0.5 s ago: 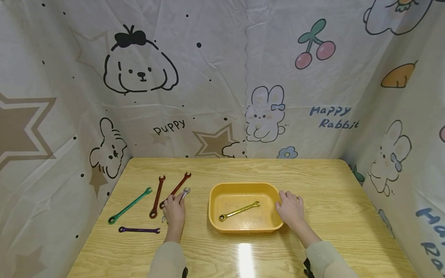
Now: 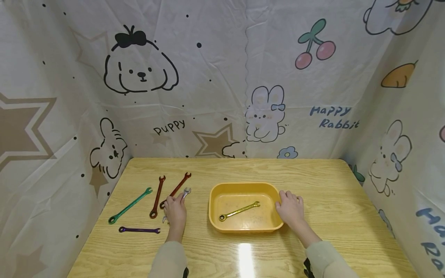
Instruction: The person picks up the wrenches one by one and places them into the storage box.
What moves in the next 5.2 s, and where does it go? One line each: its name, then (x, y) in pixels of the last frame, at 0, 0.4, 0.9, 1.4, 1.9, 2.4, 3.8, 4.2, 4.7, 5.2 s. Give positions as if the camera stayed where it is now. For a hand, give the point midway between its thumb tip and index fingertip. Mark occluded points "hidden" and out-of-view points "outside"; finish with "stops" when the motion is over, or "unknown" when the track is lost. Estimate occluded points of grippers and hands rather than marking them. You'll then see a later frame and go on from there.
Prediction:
silver open-end wrench: (177, 205) (178, 204) (177, 204) (176, 205) (177, 204) (178, 203) (186, 199) (192, 196) (200, 194) (208, 194)
left hand: (185, 194) (185, 194) (184, 194) (184, 194) (184, 193) (186, 191) (195, 187) (201, 185) (209, 185) (218, 185)

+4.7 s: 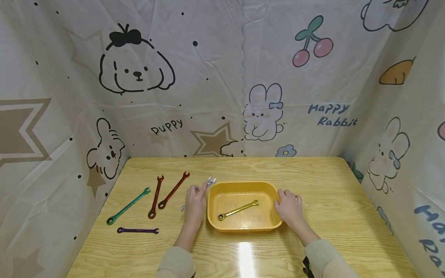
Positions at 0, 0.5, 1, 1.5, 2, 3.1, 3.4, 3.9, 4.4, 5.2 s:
silver open-end wrench: (198, 194) (207, 194) (215, 193) (223, 194) (228, 195) (235, 196) (236, 198) stops
left hand: (207, 185) (216, 185) (225, 186) (233, 188) (237, 190) (246, 192) (247, 193) (245, 195) stops

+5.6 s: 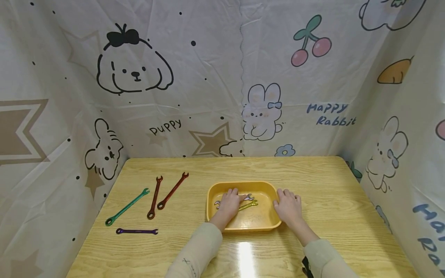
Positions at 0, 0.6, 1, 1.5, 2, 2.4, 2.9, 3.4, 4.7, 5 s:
left hand: (243, 196) (244, 197) (243, 198) (244, 202) (240, 202) (235, 202) (227, 203) (217, 201) (186, 206) (179, 208)

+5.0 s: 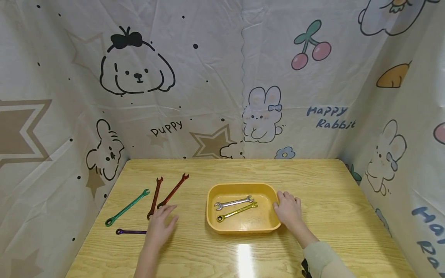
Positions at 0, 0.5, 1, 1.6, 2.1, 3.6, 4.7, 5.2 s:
left hand: (179, 209) (171, 212) (165, 218) (159, 223) (155, 228) stops

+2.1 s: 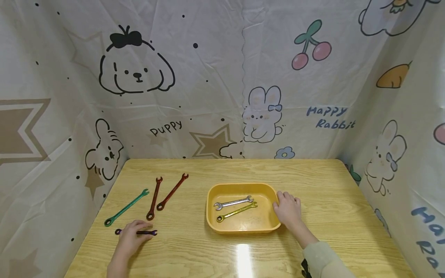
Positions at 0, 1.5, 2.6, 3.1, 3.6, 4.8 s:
left hand: (154, 228) (151, 230) (152, 230) (152, 228) (152, 227) (157, 218)

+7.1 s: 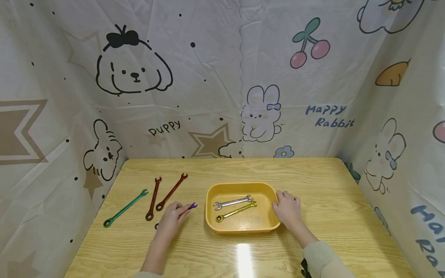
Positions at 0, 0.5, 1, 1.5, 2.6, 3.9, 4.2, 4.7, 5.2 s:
purple ratchet wrench: (177, 215) (186, 215) (197, 215) (207, 214) (228, 212) (239, 211) (240, 212) (242, 213) (245, 215)
left hand: (191, 207) (202, 207) (211, 208) (222, 208) (242, 209) (252, 211) (254, 212) (256, 214) (258, 215)

